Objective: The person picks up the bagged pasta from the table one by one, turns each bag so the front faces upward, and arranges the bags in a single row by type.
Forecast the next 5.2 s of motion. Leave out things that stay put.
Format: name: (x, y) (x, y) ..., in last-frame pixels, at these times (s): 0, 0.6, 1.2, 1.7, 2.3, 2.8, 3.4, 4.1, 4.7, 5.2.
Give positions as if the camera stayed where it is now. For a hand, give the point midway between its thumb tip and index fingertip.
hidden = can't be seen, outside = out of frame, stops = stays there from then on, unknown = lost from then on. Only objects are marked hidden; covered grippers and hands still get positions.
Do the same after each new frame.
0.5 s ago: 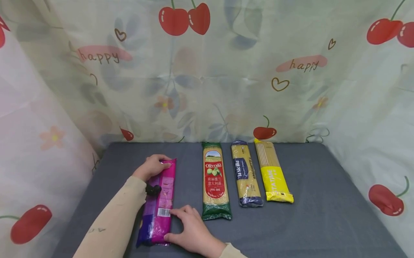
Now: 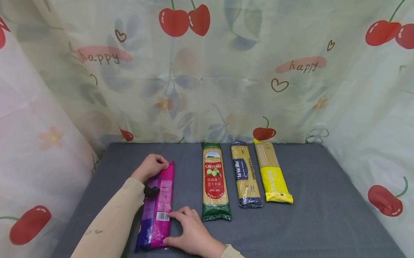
magenta and blue spaghetti bag: (157, 206) (159, 201) (167, 196) (173, 191) (181, 180) (182, 172) (179, 175) (175, 177) (178, 182) (179, 184)
left hand: (170, 164) (171, 155) (169, 149) (170, 145) (172, 143) (170, 139) (165, 143) (156, 142) (162, 146) (170, 148)
right hand: (166, 224) (170, 221) (178, 212) (183, 204) (192, 189) (187, 193) (182, 198) (192, 192) stops

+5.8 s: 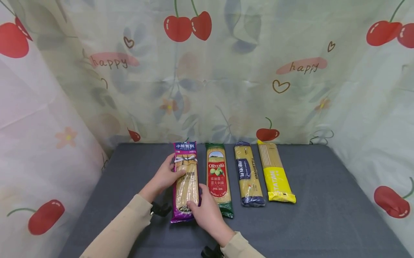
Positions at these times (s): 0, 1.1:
left hand: (182, 160) (177, 172)

